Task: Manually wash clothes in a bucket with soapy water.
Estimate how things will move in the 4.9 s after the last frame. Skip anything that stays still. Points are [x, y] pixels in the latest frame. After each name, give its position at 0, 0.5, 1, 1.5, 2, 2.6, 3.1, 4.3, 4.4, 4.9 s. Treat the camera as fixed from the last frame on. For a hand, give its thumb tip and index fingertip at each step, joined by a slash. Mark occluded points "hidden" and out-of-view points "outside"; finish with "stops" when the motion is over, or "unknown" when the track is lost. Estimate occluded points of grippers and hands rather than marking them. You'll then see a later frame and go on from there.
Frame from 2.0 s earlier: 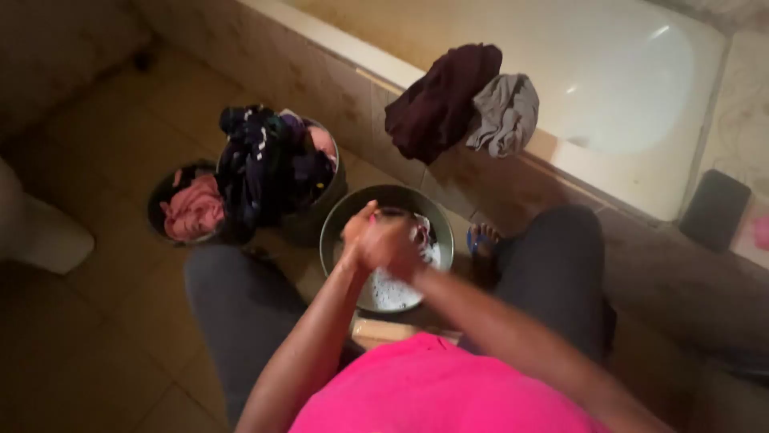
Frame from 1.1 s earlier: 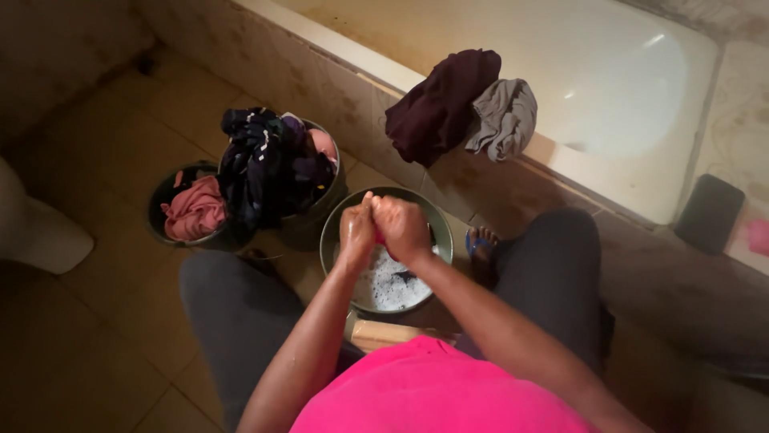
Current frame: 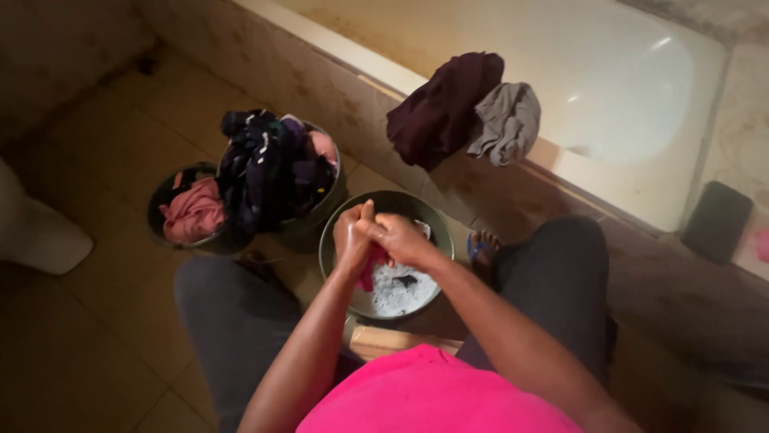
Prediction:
small bright pink cloth: [373, 263] [378, 248] [384, 232] [380, 233] [384, 230] [390, 226] hidden [380, 224] [381, 225] [379, 245]
left hand: [367, 200]/[376, 222] [384, 217]/[389, 229] [379, 214]/[378, 223] [377, 215]/[380, 230] [381, 228]/[383, 229] [379, 206]/[381, 227] [379, 219]/[383, 228] [368, 204]/[364, 208] [370, 205]/[369, 214] [382, 216]/[390, 222]
right hand: [365, 222]/[373, 236] [376, 209]/[378, 210] [382, 207]/[389, 218] [373, 206]/[377, 214] [389, 193]/[393, 212] [388, 192]/[400, 214] [378, 226]/[385, 238] [378, 206]/[390, 220] [378, 207]/[388, 217] [369, 216]/[380, 228]

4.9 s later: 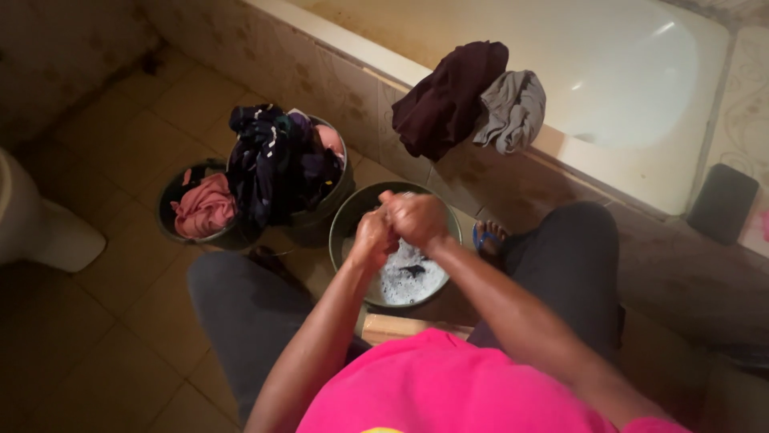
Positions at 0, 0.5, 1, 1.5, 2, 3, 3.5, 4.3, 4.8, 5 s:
small bright pink cloth: [388, 238] [385, 256] [383, 271] [384, 273] [384, 275] hidden hidden hidden [383, 252] [379, 248]
left hand: [391, 208]/[399, 214] [380, 212]/[388, 214] [373, 213]/[375, 221] [385, 244]/[387, 258] [382, 244]/[390, 253] [381, 235]/[392, 243] [393, 254]/[393, 261] [394, 224]/[400, 228] [375, 234]/[374, 245] [393, 254]/[394, 266]
right hand: [379, 208]/[390, 220] [380, 221]/[388, 231] [383, 233]/[392, 244] [393, 276]/[397, 276] [371, 242]/[377, 239] [384, 229]/[395, 245] [396, 267]/[396, 264] [381, 233]/[380, 228] [381, 253]/[385, 239] [374, 258]/[382, 257]

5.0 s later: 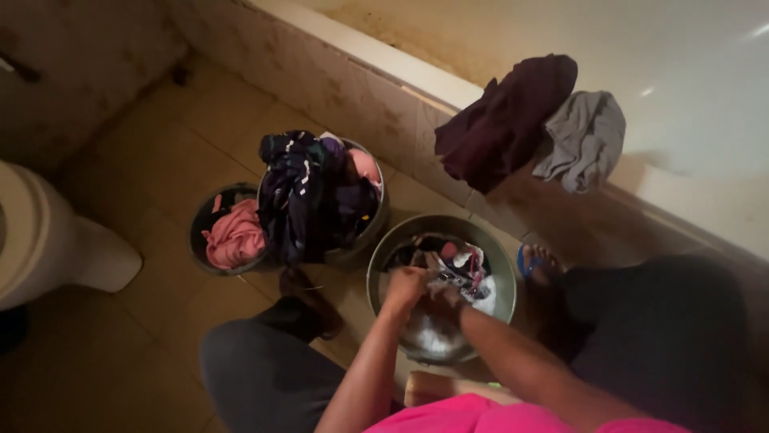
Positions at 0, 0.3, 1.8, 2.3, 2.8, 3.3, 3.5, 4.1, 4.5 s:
small bright pink cloth: [409, 261] [403, 256] hidden hidden [426, 222] [587, 87] [572, 75] [573, 98] [573, 98]
wet black garment: [427, 245] [427, 245] [427, 245] [427, 245] [427, 245] [427, 245] [427, 245] [424, 238] [443, 253]
left hand: [424, 267]/[425, 278] [378, 250]/[408, 260] [427, 238]/[454, 244] [407, 236]/[444, 241] [396, 218]/[444, 224] [506, 118]/[544, 120] [467, 125]/[499, 140] [389, 233]/[397, 233] [396, 229]/[404, 229]
right hand: [403, 270]/[412, 268] [402, 260]/[409, 276] [414, 232]/[428, 257] [420, 232]/[423, 251] [432, 235]/[429, 207] [553, 109]/[594, 81] [543, 107]/[580, 74] [428, 247]/[433, 241] [445, 260]/[449, 256]

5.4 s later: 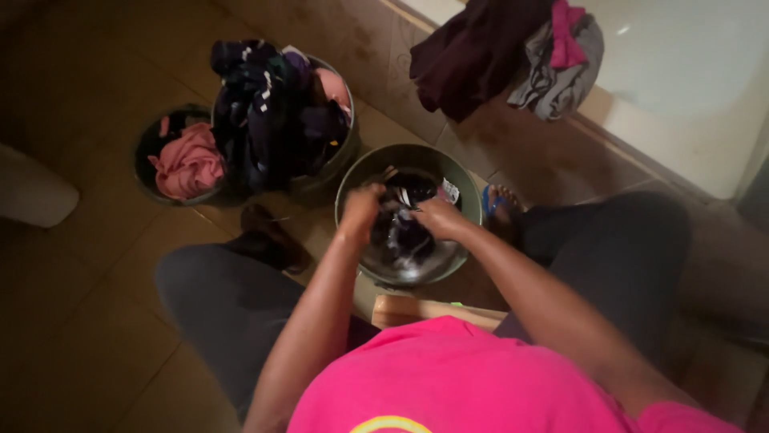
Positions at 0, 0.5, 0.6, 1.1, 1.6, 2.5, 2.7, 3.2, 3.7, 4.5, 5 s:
wet black garment: [405, 216] [403, 218] [408, 240] [411, 211] [406, 233] [407, 255] [416, 236] [413, 223] [408, 215] [399, 232] [388, 260]
left hand: [382, 187]/[378, 192] [393, 208]/[404, 216] [396, 206]/[409, 204] [401, 163]/[415, 182] [408, 192]/[420, 197] [407, 193]/[417, 195] [404, 183]/[410, 188] [394, 182]/[400, 187] [386, 197]/[399, 196] [393, 196]/[399, 194] [393, 182]/[407, 199]
right hand: [407, 216]/[417, 218] [383, 213]/[391, 226] [399, 202]/[401, 215] [431, 169]/[423, 170] [397, 197]/[405, 199] [400, 193]/[402, 197] [418, 173]/[414, 181] [372, 208]/[382, 204] [370, 207]/[377, 214] [363, 208]/[369, 208] [369, 213]/[370, 215]

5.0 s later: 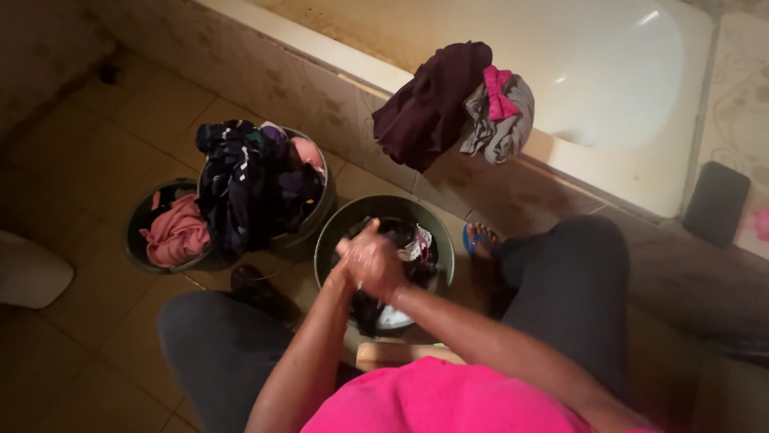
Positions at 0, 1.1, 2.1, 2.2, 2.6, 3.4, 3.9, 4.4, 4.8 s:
wet black garment: [375, 289] [395, 264] [384, 244] [383, 245] [374, 253] [384, 254] [387, 256] [376, 227] [389, 270]
left hand: [377, 220]/[391, 234] [374, 223]/[390, 230] [367, 225]/[365, 227] [375, 228]/[377, 226] [365, 221]/[379, 242] [353, 230]/[382, 241] [372, 226]/[384, 235] [378, 211]/[373, 200] [358, 245]/[368, 243]
right hand: [355, 248]/[357, 250] [381, 207]/[388, 218] [406, 222]/[404, 225] [405, 202]/[396, 217] [363, 226]/[372, 230] [355, 242]/[359, 247] [381, 222]/[385, 233] [370, 191]/[379, 179] [355, 242]/[363, 250]

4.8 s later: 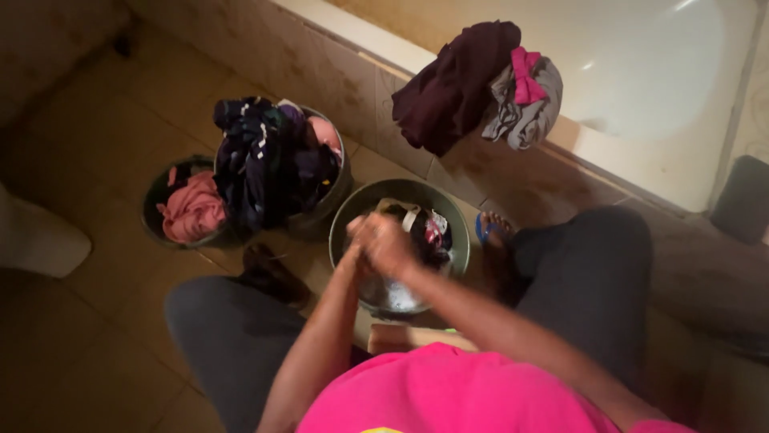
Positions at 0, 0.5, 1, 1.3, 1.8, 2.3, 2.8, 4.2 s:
wet black garment: [396, 255] [400, 246] [390, 256] [391, 245] [404, 260] [393, 236] [401, 250] [395, 239]
left hand: [365, 229]/[376, 227] [385, 212]/[402, 216] [361, 227]/[369, 223] [365, 222]/[378, 219] [386, 213]/[383, 222] [386, 217]/[395, 221] [378, 233]/[382, 236] [381, 219]/[391, 232]
right hand: [365, 225]/[372, 233] [379, 224]/[385, 234] [348, 258]/[355, 249] [359, 237]/[378, 244] [393, 202]/[395, 220] [387, 211]/[395, 230] [355, 254]/[365, 254] [378, 222]/[383, 234]

